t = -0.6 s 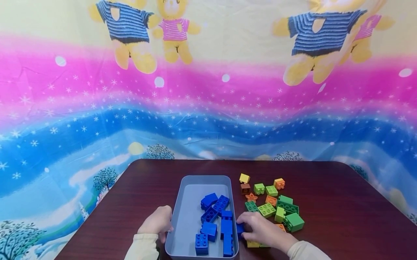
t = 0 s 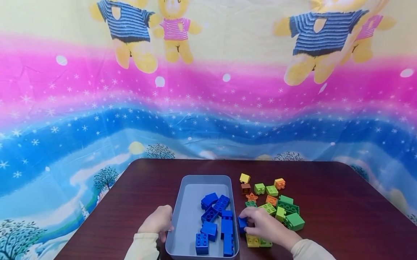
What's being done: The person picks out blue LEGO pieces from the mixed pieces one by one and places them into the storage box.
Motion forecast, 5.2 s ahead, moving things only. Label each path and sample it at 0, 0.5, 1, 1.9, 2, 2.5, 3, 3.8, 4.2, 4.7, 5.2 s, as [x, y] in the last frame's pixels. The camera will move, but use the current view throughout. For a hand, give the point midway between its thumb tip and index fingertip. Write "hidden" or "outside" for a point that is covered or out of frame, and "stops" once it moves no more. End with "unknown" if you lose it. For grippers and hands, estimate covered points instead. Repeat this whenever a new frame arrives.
small blue LEGO brick: [242, 225] [245, 220] [243, 217] [239, 217] [239, 217] [235, 216] [232, 215] [227, 215] [224, 215] [220, 215] [214, 215]
right hand: [243, 225] [245, 220] [244, 219] [240, 218] [240, 219] [236, 217] [232, 218] [228, 218] [224, 217] [221, 217] [215, 216]

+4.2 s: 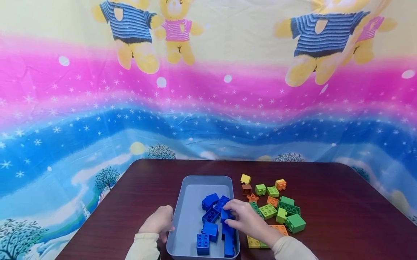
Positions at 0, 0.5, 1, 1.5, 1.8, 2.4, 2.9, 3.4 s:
small blue LEGO brick: [225, 215] [221, 215] [215, 215] [212, 216] [209, 217] [204, 218] [197, 220] [195, 227]
right hand: [225, 217] [222, 217] [216, 217] [212, 218] [209, 219] [204, 219] [196, 221] [195, 227]

